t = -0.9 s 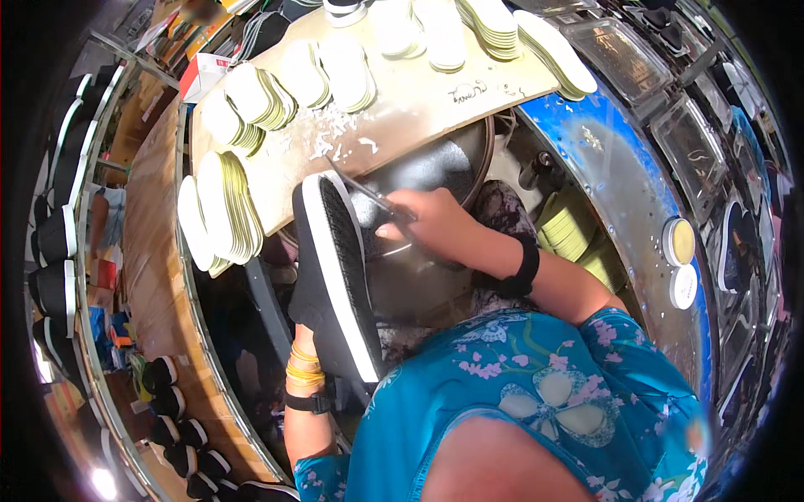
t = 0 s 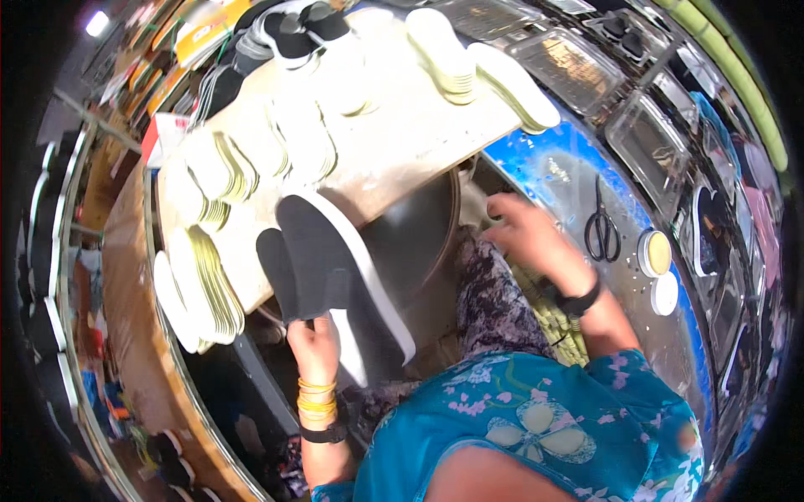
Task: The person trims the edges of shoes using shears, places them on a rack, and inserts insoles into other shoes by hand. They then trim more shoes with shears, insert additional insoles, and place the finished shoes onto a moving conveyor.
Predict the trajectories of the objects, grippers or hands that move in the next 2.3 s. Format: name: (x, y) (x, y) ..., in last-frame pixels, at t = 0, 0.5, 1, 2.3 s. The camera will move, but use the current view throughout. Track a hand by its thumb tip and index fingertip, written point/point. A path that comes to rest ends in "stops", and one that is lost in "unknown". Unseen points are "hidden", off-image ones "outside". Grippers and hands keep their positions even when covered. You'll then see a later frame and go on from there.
black slip-on shoe with white sole: (342, 270) (365, 258) stops
black slip-on shoe with white sole: (286, 286) (313, 286) stops
white insole: (344, 70) (344, 70) (345, 70) (339, 340)
white insole: (389, 65) (389, 65) (391, 68) (393, 336)
left hand: (325, 306)/(321, 300) (288, 236)/(284, 227) (361, 114)/(353, 98) (364, 392)/(358, 367)
right hand: (488, 238)/(489, 205) (425, 140)/(417, 117) (421, 116)/(411, 105) (407, 400)/(372, 400)

